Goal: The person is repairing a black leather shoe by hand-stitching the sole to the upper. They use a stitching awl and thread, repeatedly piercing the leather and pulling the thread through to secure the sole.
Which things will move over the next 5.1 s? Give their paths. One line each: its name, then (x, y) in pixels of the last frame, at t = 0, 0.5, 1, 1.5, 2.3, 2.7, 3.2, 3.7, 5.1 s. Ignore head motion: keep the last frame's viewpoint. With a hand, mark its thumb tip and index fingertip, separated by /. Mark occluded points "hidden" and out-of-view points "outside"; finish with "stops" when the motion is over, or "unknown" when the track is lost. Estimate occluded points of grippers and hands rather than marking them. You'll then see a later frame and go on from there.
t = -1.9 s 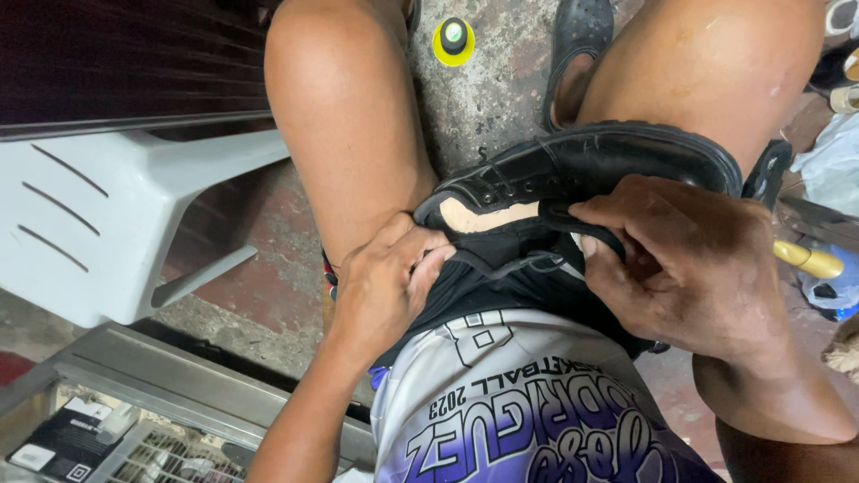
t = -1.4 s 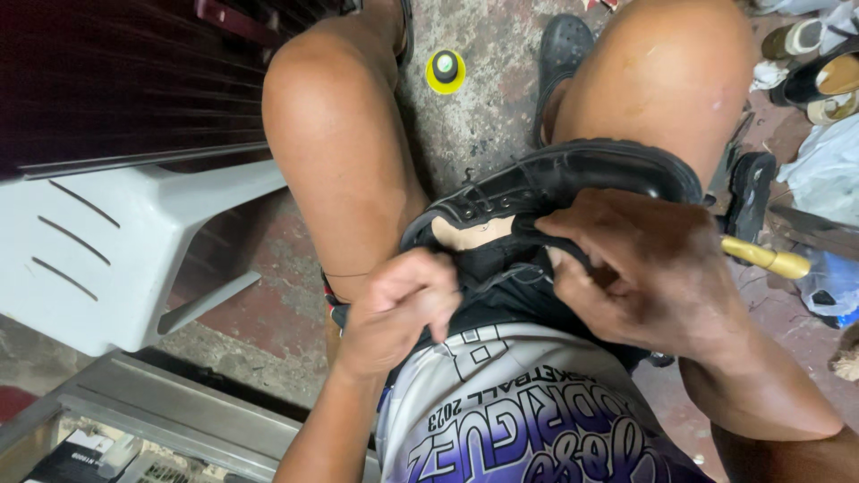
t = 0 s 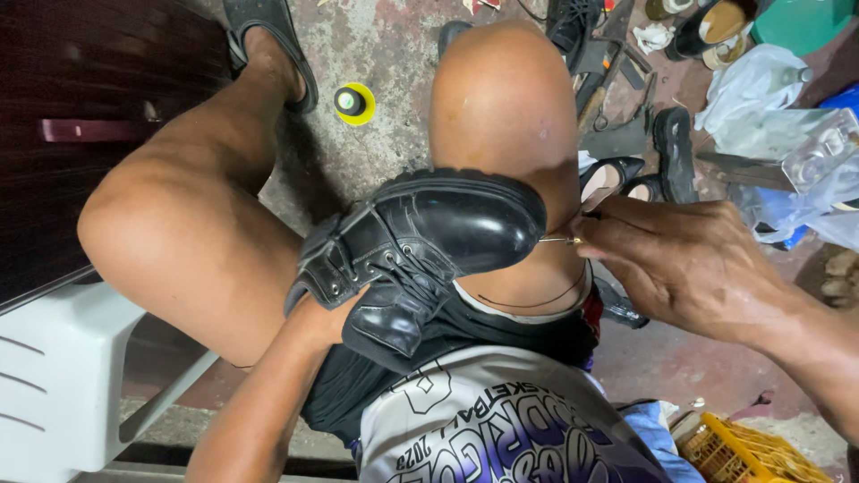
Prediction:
black leather lace-up shoe: (423, 252) (411, 241) (413, 246) (405, 244) (422, 241) (422, 241) (422, 241) (422, 241) (438, 237)
stitching awl with yellow handle: (588, 240) (576, 234) (567, 241) (562, 232) (616, 239) (640, 243) (646, 245) (656, 274) (586, 241)
black stitching thread: (537, 303) (537, 303) (537, 303) (522, 293) (549, 230) (571, 243) (551, 271) (586, 280) (582, 227)
left hand: (395, 277)/(406, 251) (374, 260)/(384, 238) (370, 260)/(381, 241) (366, 264)/(379, 246) (304, 342)/(304, 306) (579, 275)/(572, 257) (558, 270)/(561, 254) (576, 292)/(609, 217) (360, 327)/(350, 306)
right hand: (613, 255)/(584, 231) (616, 255)/(581, 229) (605, 256)/(583, 240) (555, 250)/(560, 221) (606, 238)/(656, 217) (582, 271)/(644, 243) (552, 297)/(575, 231) (575, 292)/(577, 269) (537, 253)/(577, 186)

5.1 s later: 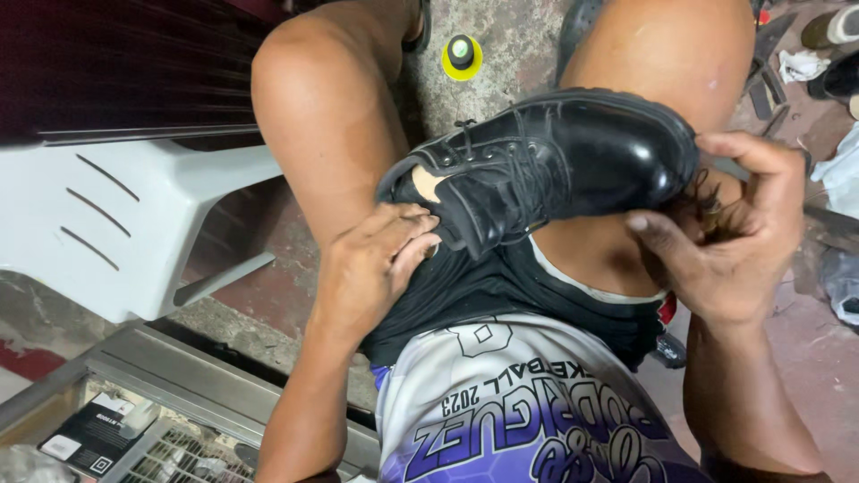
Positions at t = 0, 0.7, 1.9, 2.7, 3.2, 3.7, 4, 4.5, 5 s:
black leather lace-up shoe: (544, 168) (546, 165) (543, 157) (528, 174) (540, 167) (531, 171) (567, 173) (580, 171) (579, 167)
stitching awl with yellow handle: (706, 205) (713, 204) (701, 201) (778, 235) (821, 198) outside outside (785, 249) (783, 236)
black stitching thread: (701, 195) (700, 195) (335, 223) (655, 197) (691, 143) (354, 236) (382, 210) stops
left hand: (431, 242)/(429, 219) (418, 238)/(424, 226) (424, 224)/(431, 195) (449, 213)/(454, 198) (469, 220)/(470, 215) (460, 228)/(467, 220) (340, 192)/(298, 161) (664, 219)/(677, 89) (663, 217)/(675, 89)
right hand: (637, 216)/(710, 150) (653, 202)/(730, 152) (624, 204)/(706, 151) (641, 255)/(724, 139) (722, 204)/(719, 217) (683, 142)/(685, 172) outside/(837, 130) (701, 230)/(700, 195) (700, 226)/(689, 189)

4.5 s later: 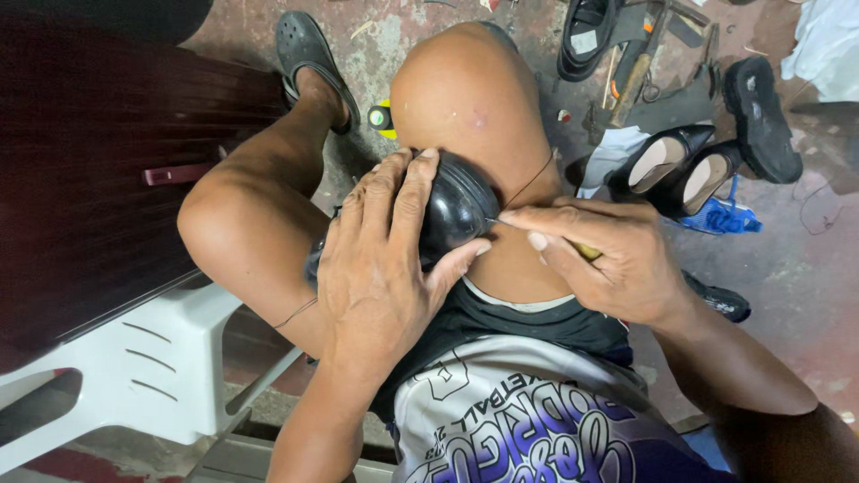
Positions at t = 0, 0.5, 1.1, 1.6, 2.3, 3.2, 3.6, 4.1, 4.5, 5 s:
black leather lace-up shoe: (419, 221) (416, 219) (412, 214) (400, 212) (374, 206) (410, 224) (392, 230) (402, 228) (418, 215) (405, 222)
stitching awl with yellow handle: (570, 244) (565, 235) (561, 206) (550, 209) (450, 213) (598, 211) stops
black stitching thread: (532, 178) (532, 178) (532, 178) (532, 178) (532, 178) (347, 321) (298, 347) (305, 336) (286, 343) (351, 325)
left hand: (485, 244)/(424, 149) (481, 244)/(422, 150) (459, 251)/(425, 155) (448, 243)/(414, 153) (449, 227)/(405, 142) (248, 362)/(242, 360) (341, 334)/(322, 317) (204, 365)/(194, 355) (350, 287)/(349, 276) (332, 330)/(328, 327)
right hand: (539, 234)/(517, 208) (534, 231)/(508, 206) (542, 224)/(505, 218) (535, 225)/(514, 218) (465, 207)/(480, 206) (404, 326)/(359, 305) (366, 309)/(353, 288) (418, 257)/(428, 238) (419, 262)/(428, 245) (409, 262)/(413, 245)

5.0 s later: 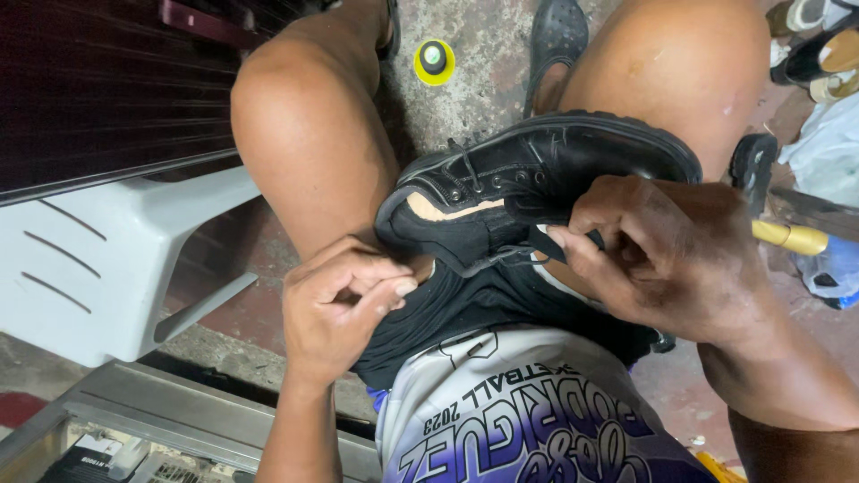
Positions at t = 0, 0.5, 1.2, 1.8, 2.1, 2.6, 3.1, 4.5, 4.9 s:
black leather lace-up shoe: (537, 185) (531, 184) (504, 197) (511, 200) (507, 200) (510, 197) (514, 189) (494, 190) (476, 192)
stitching awl with yellow handle: (787, 236) (787, 236) (716, 221) (704, 218) (699, 219) (653, 235) (686, 218) (680, 198) hidden
black stitching thread: (409, 279) (345, 279) (673, 191) hidden hidden hidden hidden hidden (660, 194)
left hand: (405, 280)/(401, 275) (477, 231)/(480, 227) (474, 219)/(486, 206) (482, 213)/(497, 196) (483, 213)/(497, 194) (484, 214)/(500, 191) (484, 218)/(499, 190) (465, 248)/(482, 217) (431, 250)/(442, 225)
right hand: (553, 231)/(587, 214) (548, 247)/(569, 233) (742, 247)/(729, 231) (701, 253)/(710, 231) (710, 254)/(709, 240) (673, 282)/(670, 260) (675, 240)/(704, 231) (694, 199)/(713, 199) (670, 222)/(744, 211)

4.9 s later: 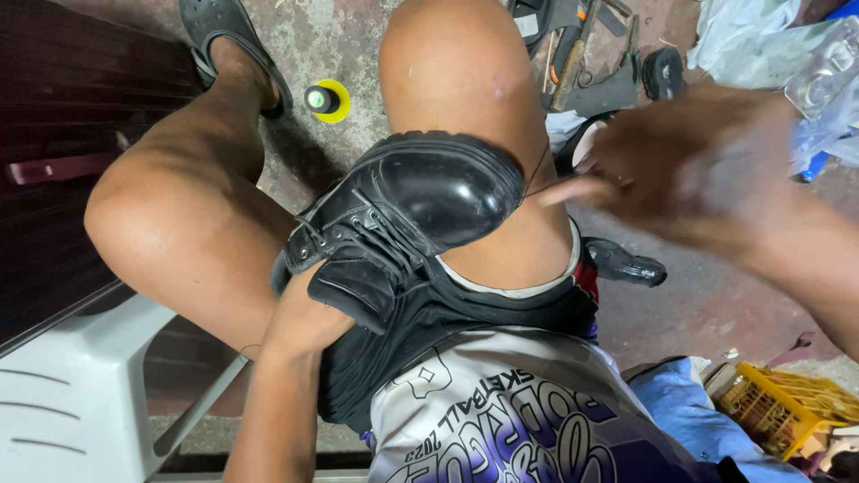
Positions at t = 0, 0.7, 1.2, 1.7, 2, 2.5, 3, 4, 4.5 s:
stitching awl with yellow handle: hidden hidden (682, 220) (630, 189) (681, 221) (661, 155) (625, 210) (654, 207) (671, 205)
black stitching thread: (544, 185) (574, 204) (601, 221) (575, 197) (610, 230) (560, 248) (555, 260) (303, 341) (590, 212)
left hand: (372, 286)/(379, 258) (387, 356)/(414, 330) (593, 243)/(598, 214) (536, 223)/(529, 196) (550, 251)/(564, 159) (581, 276)/(575, 157) (583, 255)/(538, 142) (572, 278)/(547, 190) (305, 344)/(327, 322)
right hand: (566, 207)/(634, 176) (623, 233)/(665, 198) (610, 246)/(692, 216) (566, 269)/(573, 186) (609, 247)/(616, 241) (645, 141)/(663, 142) (595, 224)/(593, 183) (669, 197)/(655, 151) (701, 189)/(660, 144)

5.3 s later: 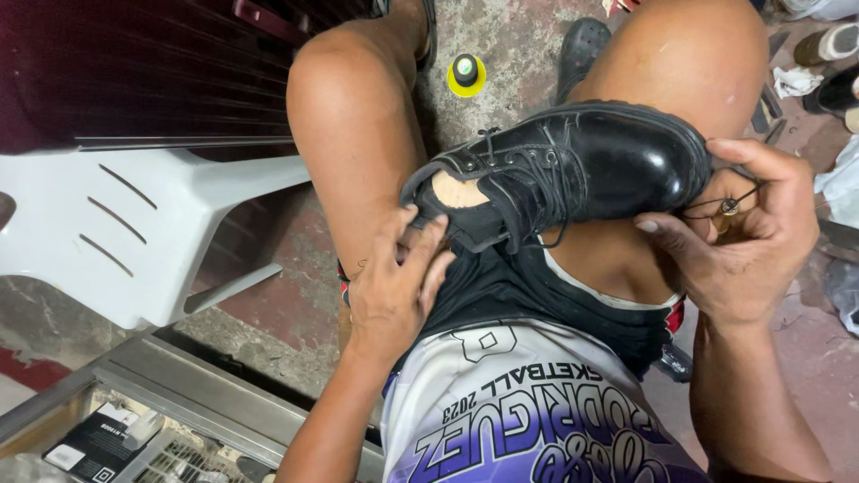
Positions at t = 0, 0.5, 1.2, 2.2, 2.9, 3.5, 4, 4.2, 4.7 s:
black leather lace-up shoe: (557, 172) (552, 165) (545, 159) (510, 189) (504, 181) (517, 197) (626, 173) (639, 168) (624, 171)
stitching awl with yellow handle: (727, 208) (725, 204) (705, 198) (742, 240) (699, 201) (755, 177) (741, 248) (750, 247) (685, 211)
black stitching thread: (711, 205) (705, 202) (370, 231) (670, 188) (376, 226) (834, 114) (728, 169) stops
left hand: (443, 254)/(435, 213) (404, 215)/(424, 210) (257, 246)/(235, 246) (467, 212)/(471, 194) (476, 232)/(484, 227) (441, 233)/(453, 220) (652, 230)/(663, 113) (677, 225)/(687, 113) (642, 223)/(666, 119)
right hand: (636, 209)/(725, 145) (628, 208)/(719, 146) (626, 195)/(706, 128) (645, 260)/(728, 149) (650, 159)/(668, 181) (823, 106)/(768, 136) (702, 230)/(705, 196) (704, 231)/(705, 192) (719, 252)/(705, 199)

